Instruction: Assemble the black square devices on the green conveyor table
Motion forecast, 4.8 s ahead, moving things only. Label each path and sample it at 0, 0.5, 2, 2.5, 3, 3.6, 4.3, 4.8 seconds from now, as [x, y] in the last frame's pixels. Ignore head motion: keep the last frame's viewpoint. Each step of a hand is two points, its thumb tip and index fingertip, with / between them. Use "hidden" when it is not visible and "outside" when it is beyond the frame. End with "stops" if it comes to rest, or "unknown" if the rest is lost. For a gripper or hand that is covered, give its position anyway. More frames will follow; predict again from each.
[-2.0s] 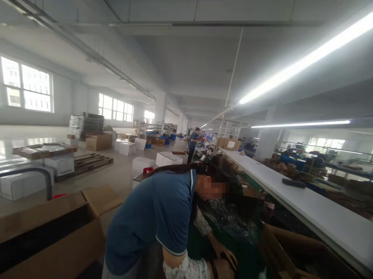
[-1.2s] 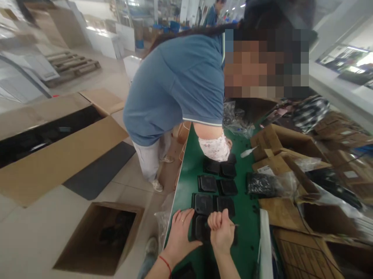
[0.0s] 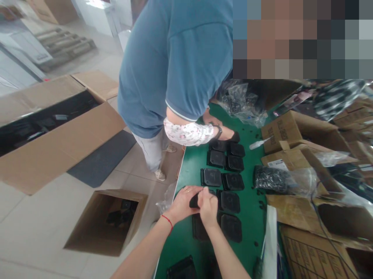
screwdriver: [210, 199] [216, 196] [244, 199] [253, 202] [240, 205] [284, 246] [263, 232] [242, 240]
black square device: [198, 200] [199, 200] [209, 196] stops
left hand: [199, 209]/[204, 190] [200, 213]/[204, 190] [226, 205]/[232, 190] [225, 205]/[231, 190] [226, 201]/[232, 191] [230, 213]/[234, 193] [227, 233]/[231, 215] [226, 230]/[230, 215]
right hand: [206, 185]/[202, 202] [216, 186]/[210, 202] [244, 189]/[240, 206] [252, 191]/[243, 207] [239, 192]/[232, 205] [282, 228]/[274, 248] [255, 223]/[246, 240] [243, 229]/[235, 243]

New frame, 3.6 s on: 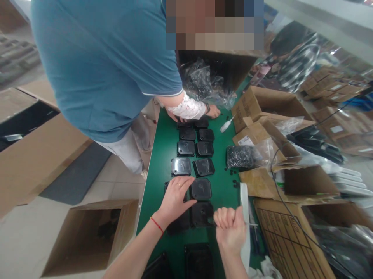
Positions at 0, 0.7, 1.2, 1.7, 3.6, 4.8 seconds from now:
screwdriver: [240, 223] [220, 215] [200, 228] hidden [182, 224] hidden
left hand: [194, 202]/[195, 181] [195, 222]/[197, 204] [193, 220]/[197, 204] [195, 223]/[197, 205] [166, 232]/[169, 212] [170, 232]/[170, 211]
right hand: [239, 206]/[231, 228] [212, 207]/[206, 227] [199, 217]/[195, 232] unknown

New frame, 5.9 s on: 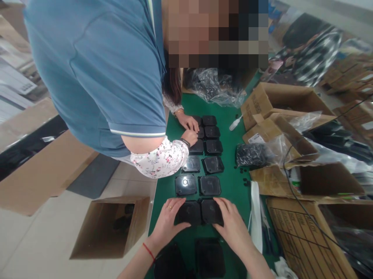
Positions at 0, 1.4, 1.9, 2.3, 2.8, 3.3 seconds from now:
black square device: [186, 184] [186, 184] [186, 186] [170, 203] hidden hidden
black square device: [210, 185] [210, 185] [208, 187] [201, 208] [104, 232] hidden
right hand: [220, 220]/[213, 198] [156, 216]/[152, 215] [215, 195]/[212, 175] [203, 217]/[204, 197] [103, 252]/[115, 217] [203, 193]/[200, 193]

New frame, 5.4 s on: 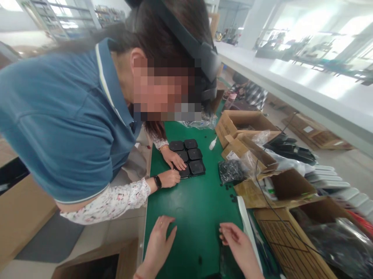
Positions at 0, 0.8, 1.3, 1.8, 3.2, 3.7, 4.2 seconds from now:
left hand: [174, 226]/[175, 223] [182, 221]/[177, 216] unknown
right hand: [224, 227]/[220, 228] [198, 153]/[198, 147] [164, 200]/[155, 196] [181, 205]/[178, 198] unknown

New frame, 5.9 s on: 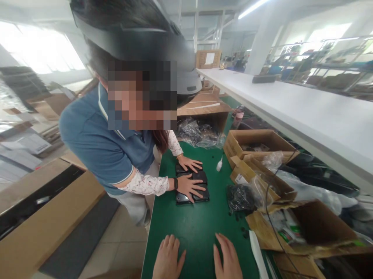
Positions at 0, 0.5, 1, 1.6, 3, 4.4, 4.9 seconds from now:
left hand: [181, 250]/[179, 242] [183, 248]/[183, 242] [184, 211]/[185, 204] [180, 247]/[175, 219] [168, 253]/[168, 259] stops
right hand: [215, 238]/[214, 226] [216, 216]/[213, 208] [215, 202]/[212, 197] [216, 240]/[223, 221] [238, 228]/[232, 228] [199, 214]/[196, 211] [196, 214]/[194, 215]

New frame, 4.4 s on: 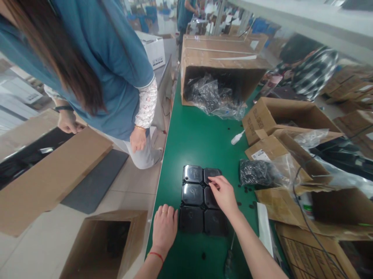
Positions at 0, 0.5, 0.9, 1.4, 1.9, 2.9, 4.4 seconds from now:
left hand: [175, 211]/[174, 216] [174, 211]/[174, 216] [174, 211]/[174, 216] [174, 211]/[174, 215] [174, 212]/[173, 216] [141, 227]/[141, 218] [176, 221]/[175, 207]
right hand: [211, 183]/[207, 179] [208, 182]/[205, 182] [208, 185]/[205, 185] [188, 200]/[186, 204] [188, 200]/[186, 205] [233, 206]/[231, 205] [212, 180]/[209, 183]

